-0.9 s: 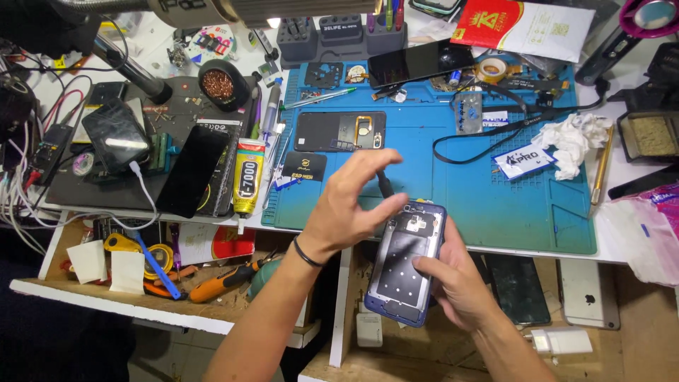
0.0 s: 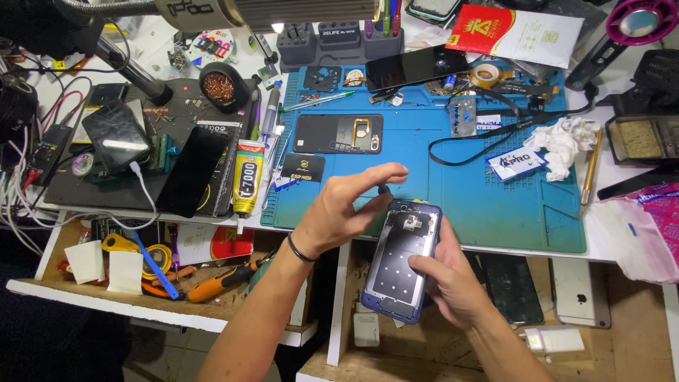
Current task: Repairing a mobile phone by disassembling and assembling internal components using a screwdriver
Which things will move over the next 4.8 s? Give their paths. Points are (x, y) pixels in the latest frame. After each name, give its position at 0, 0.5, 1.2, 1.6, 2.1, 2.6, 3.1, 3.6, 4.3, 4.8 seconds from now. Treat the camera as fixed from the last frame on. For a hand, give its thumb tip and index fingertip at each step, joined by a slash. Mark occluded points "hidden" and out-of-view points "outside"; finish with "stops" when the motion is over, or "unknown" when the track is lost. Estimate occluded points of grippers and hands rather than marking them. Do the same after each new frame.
opened blue smartphone: (402, 260) (402, 260) (405, 258) (418, 252) stops
black precision screwdriver: (384, 190) (380, 186) (360, 183) (319, 140) (335, 143) (370, 217) (375, 225) (391, 243) stops
left hand: (388, 198)/(403, 173) (389, 193)/(394, 155) (371, 186)/(364, 149) (315, 138)/(303, 109) (333, 143)/(322, 114) (362, 222)/(345, 186) (374, 234)/(354, 198) (392, 253)/(377, 223) (391, 255)/(377, 226) (393, 256)/(382, 233)
right hand: (407, 256)/(415, 207) (408, 256)/(417, 205) (412, 257)/(424, 200) (429, 252)/(419, 215) (431, 248)/(414, 230) (430, 233)/(414, 232) (437, 230)/(426, 236) (437, 231)/(428, 242) (435, 232)/(426, 243) (432, 234)/(426, 243)

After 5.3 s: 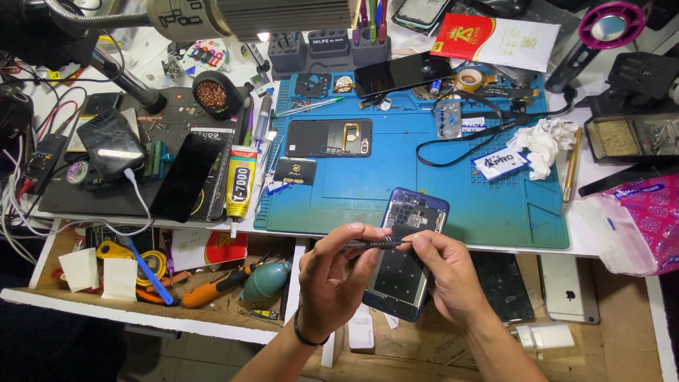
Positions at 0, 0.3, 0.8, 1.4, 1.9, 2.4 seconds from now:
black precision screwdriver: (377, 244) (352, 229) (384, 246) (404, 236) (419, 229) (416, 234)
left hand: (372, 255)/(360, 228) (349, 241)/(324, 215) (381, 256)/(377, 241) (400, 256)/(396, 238) (407, 232)/(446, 220) (453, 245)/(459, 202)
right hand: (415, 238)/(402, 247) (414, 252)/(404, 233) (402, 257)/(458, 194) (395, 258)/(449, 196) (396, 249)/(441, 194) (397, 244)/(441, 193)

